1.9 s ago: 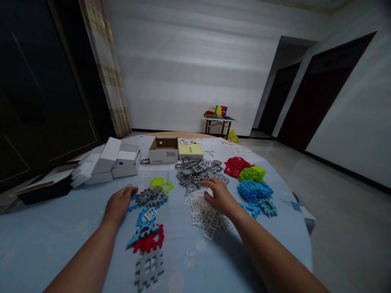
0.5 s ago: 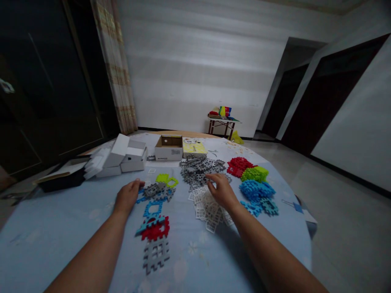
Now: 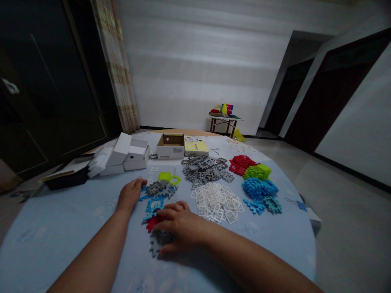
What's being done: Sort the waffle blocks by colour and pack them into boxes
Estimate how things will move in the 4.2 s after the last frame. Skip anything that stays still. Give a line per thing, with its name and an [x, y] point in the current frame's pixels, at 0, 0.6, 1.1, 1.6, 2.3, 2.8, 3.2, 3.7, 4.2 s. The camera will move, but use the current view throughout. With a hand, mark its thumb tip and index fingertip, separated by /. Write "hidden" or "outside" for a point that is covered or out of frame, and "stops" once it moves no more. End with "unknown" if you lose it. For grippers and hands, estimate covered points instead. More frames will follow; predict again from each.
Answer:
grey square waffle block with opening: [160, 242] [170, 217] [200, 184] [215, 162] hidden hidden hidden hidden hidden
white window grid piece: [162, 241] [162, 241] [162, 241] [162, 241] [162, 241] [157, 240] [186, 197] hidden hidden
grey frame waffle block: hidden hidden hidden hidden hidden hidden hidden [147, 186] [150, 174]
red frame waffle block: [158, 218] [169, 199] [172, 198] stops
red solid waffle block: [152, 224] [161, 206] stops
teal triangular waffle block: [149, 216] [160, 197] stops
blue frame waffle block: [155, 204] [155, 195] stops
left hand: [142, 178]/[147, 183] [142, 178]/[147, 182] [141, 178]/[146, 181] [141, 178]/[146, 181] [142, 178]/[147, 183] [142, 178]/[147, 183] [141, 178]/[146, 182] [155, 185]/[148, 183] [157, 178]/[149, 173]
right hand: [160, 259]/[151, 232] [170, 227]/[169, 213] [204, 184]/[201, 183] [219, 162]/[216, 159] [168, 229]/[162, 219] [162, 249]/[155, 239] [193, 198]/[188, 198] [217, 186]/[212, 183] [224, 189]/[219, 187]

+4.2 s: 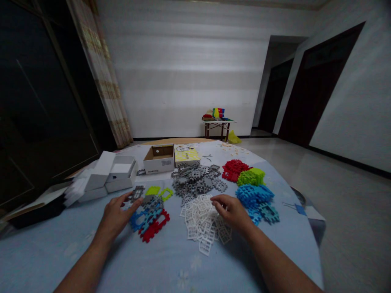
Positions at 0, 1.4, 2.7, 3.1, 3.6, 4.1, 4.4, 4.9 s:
lime green frame waffle block: [166, 195] [166, 195] [169, 192] [176, 186] [200, 204] [237, 173] [249, 174] hidden
left hand: [142, 199]/[134, 193] [142, 192]/[144, 191] [170, 198]/[169, 197] [171, 187]/[172, 189] [195, 202]/[193, 207] [170, 193]/[168, 194] [154, 188]/[152, 190] [122, 198]/[123, 195]
right hand: [215, 203]/[210, 202] [215, 202]/[210, 201] [217, 202]/[211, 199] [215, 202]/[210, 199] [203, 222]/[202, 194] [235, 180]/[240, 170] [248, 174]/[254, 170] [212, 180]/[212, 174]

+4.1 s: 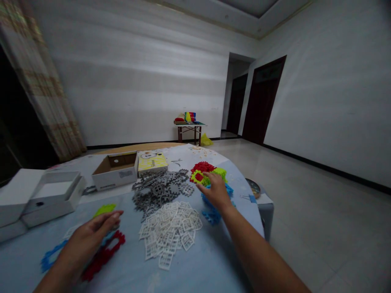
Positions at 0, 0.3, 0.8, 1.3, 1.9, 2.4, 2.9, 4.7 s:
lime green frame waffle block: [199, 177] [213, 176] hidden hidden hidden hidden hidden hidden
lime green solid waffle block: [104, 210] [104, 210] [104, 210] [98, 216] [108, 217] [164, 192] [214, 173] [218, 175]
left hand: [122, 213]/[122, 215] [100, 211]/[100, 213] [49, 235]/[52, 230] [64, 234]/[75, 233] [67, 233]/[77, 239] [68, 232]/[75, 234] unknown
right hand: [198, 185]/[202, 174] [212, 177]/[216, 171] [176, 188]/[176, 182] [109, 213]/[106, 209] [112, 212]/[110, 209] [167, 190]/[169, 189] [217, 173]/[215, 172] [214, 181]/[222, 179]

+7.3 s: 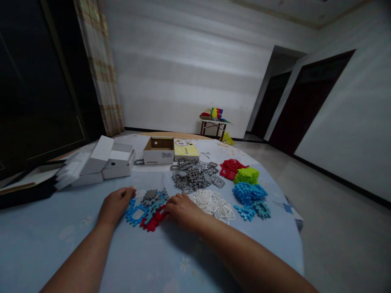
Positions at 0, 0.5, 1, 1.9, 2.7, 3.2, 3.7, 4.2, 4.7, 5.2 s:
red frame waffle block: [161, 213] [170, 214] [169, 213] [233, 161] hidden hidden hidden hidden hidden hidden
red solid waffle block: [150, 223] [150, 223] [150, 223] [150, 223] [150, 223] [150, 223] [150, 223] [150, 223] [158, 217] [222, 167]
teal triangular waffle block: [151, 214] [151, 214] [151, 214] [151, 214] [155, 215] [209, 195] [256, 195] hidden hidden hidden
right hand: [167, 217]/[165, 214] [175, 206]/[172, 204] [171, 225]/[168, 207] [237, 158]/[236, 155] [164, 220]/[158, 214] [216, 190]/[211, 189] [249, 192]/[245, 188] [182, 206]/[178, 202] [158, 228]/[158, 208] [221, 171]/[222, 163]

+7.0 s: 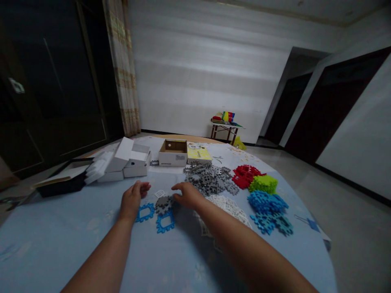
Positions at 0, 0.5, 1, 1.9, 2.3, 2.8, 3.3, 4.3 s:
white window grid piece: [160, 194] [157, 194] [202, 188] hidden hidden hidden hidden hidden
grey narrow waffle block: [180, 197] [180, 197] [180, 197] [176, 203] [175, 204] [186, 204] [184, 206] hidden
right hand: [174, 196]/[171, 189] [156, 196]/[160, 190] [203, 183]/[200, 182] [181, 203]/[180, 200] [186, 204]/[181, 203] [193, 202]/[191, 199] [190, 212]/[189, 208] [162, 209]/[162, 195]

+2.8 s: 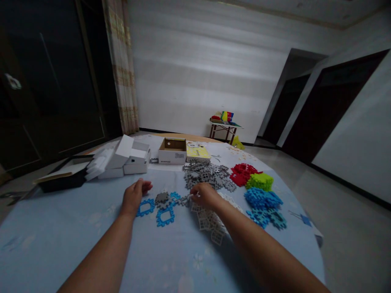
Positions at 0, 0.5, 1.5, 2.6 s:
grey solid waffle block: [162, 198] [162, 198] [160, 198] [187, 168]
right hand: [192, 198]/[190, 195] [189, 207]/[188, 204] [162, 205]/[162, 192] [191, 173]/[191, 163]

